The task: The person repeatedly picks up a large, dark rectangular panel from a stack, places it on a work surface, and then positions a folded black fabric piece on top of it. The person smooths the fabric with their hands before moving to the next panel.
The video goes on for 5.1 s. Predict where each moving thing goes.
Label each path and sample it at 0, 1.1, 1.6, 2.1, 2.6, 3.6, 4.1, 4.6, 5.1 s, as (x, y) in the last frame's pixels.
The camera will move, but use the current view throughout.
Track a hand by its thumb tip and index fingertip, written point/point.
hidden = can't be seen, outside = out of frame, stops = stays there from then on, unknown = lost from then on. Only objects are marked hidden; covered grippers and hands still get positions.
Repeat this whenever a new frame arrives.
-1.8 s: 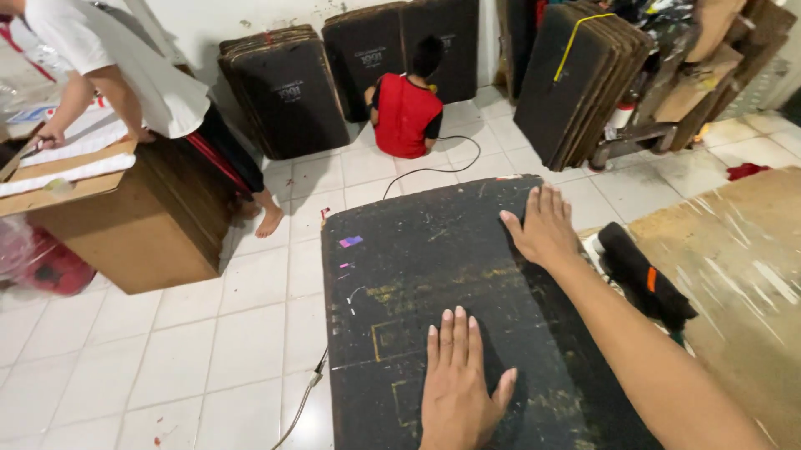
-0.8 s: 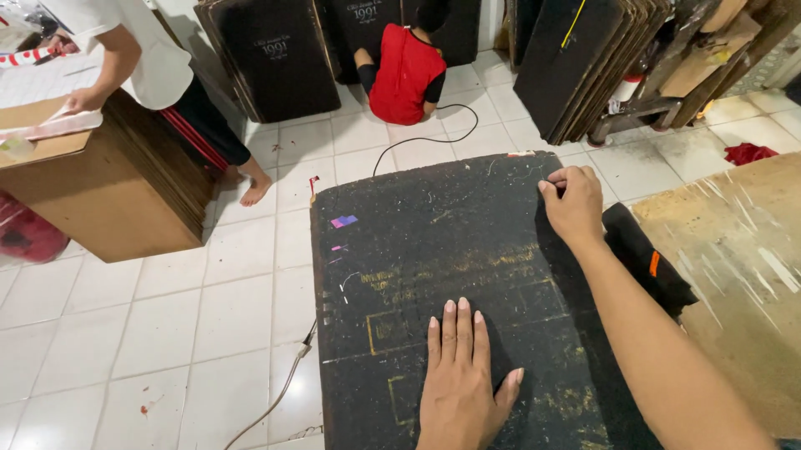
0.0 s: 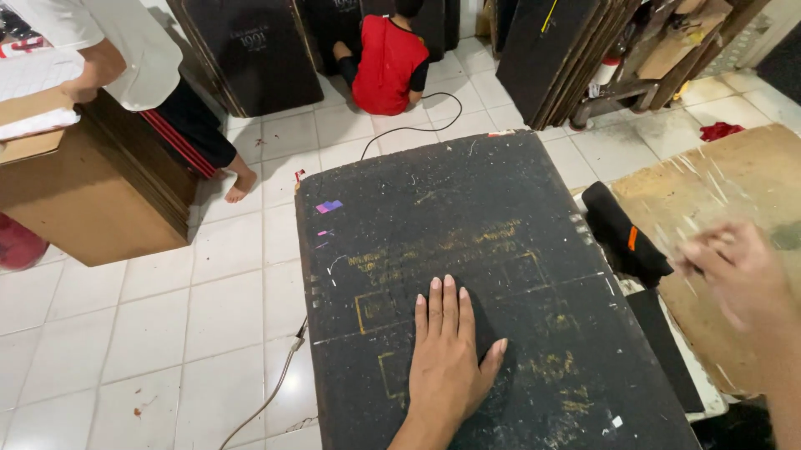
left hand: (506, 342)/(464, 288) outside/(615, 443) outside outside outside outside outside outside outside
right hand: (693, 248)/(702, 237) (714, 423)/(705, 416) (673, 374)/(674, 376) (676, 398)/(663, 392) (692, 403)/(683, 397) (678, 398)/(669, 394) (685, 399)/(675, 393) (671, 402)/(664, 397) (694, 400)/(684, 393)

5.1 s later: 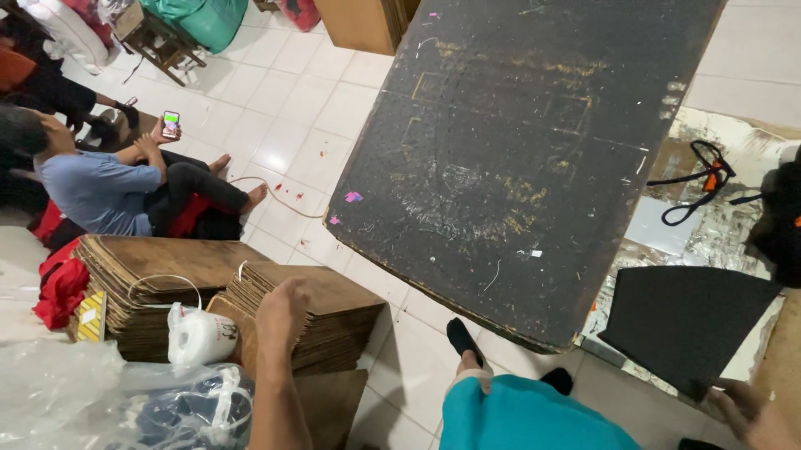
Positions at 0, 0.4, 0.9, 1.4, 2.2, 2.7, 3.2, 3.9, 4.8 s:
black fabric sleeve piece: (687, 324) (687, 324) (687, 324) (687, 324) (683, 314) (737, 288) (628, 254) (561, 242) (392, 84)
left hand: (308, 291)/(302, 280) (409, 274)/(402, 276) (480, 260)/(491, 226) (483, 272)/(479, 277) (356, 296)/(353, 298) (348, 235)/(348, 230) (324, 154)/(325, 137) (348, 154)/(363, 144) (417, 130)/(414, 129)
right hand: (710, 389)/(709, 384) (699, 373)/(704, 369) (702, 377)/(698, 368) (693, 362)/(693, 354) (645, 343)/(639, 335) (800, 303)/(794, 320) (734, 255)/(739, 259) (627, 266)/(636, 294) (430, 103)/(449, 100)

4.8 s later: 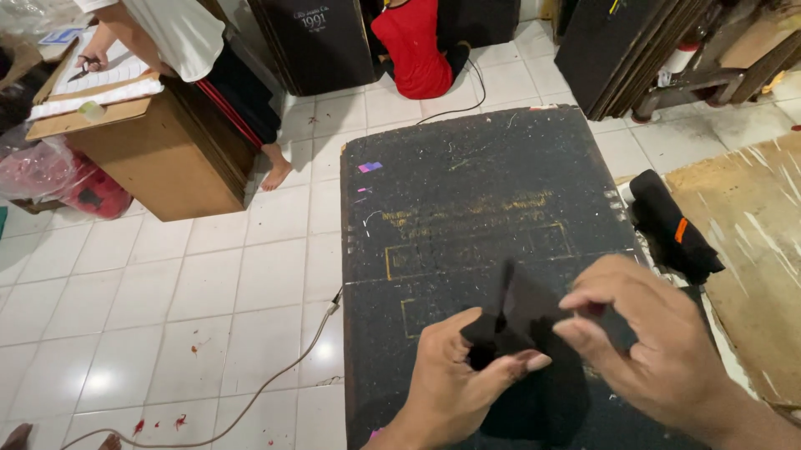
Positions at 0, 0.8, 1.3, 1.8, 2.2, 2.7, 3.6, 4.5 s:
black fabric sleeve piece: (526, 328) (514, 277) (480, 162) (470, 178) (472, 191) (472, 196) (481, 190) (464, 204)
left hand: (545, 355)/(532, 353) (317, 278)/(314, 267) (330, 138)/(337, 169) (373, 220)/(372, 216) (358, 179)/(334, 173) (353, 179)/(349, 193) (373, 252)/(373, 255) (372, 263)/(371, 269)
right hand: (565, 324)/(574, 308) (733, 275)/(718, 260) (638, 96)/(628, 95) (596, 183)/(584, 187) (574, 141)/(587, 129) (574, 143)/(592, 153) (596, 224)/(605, 223) (595, 241)/(596, 248)

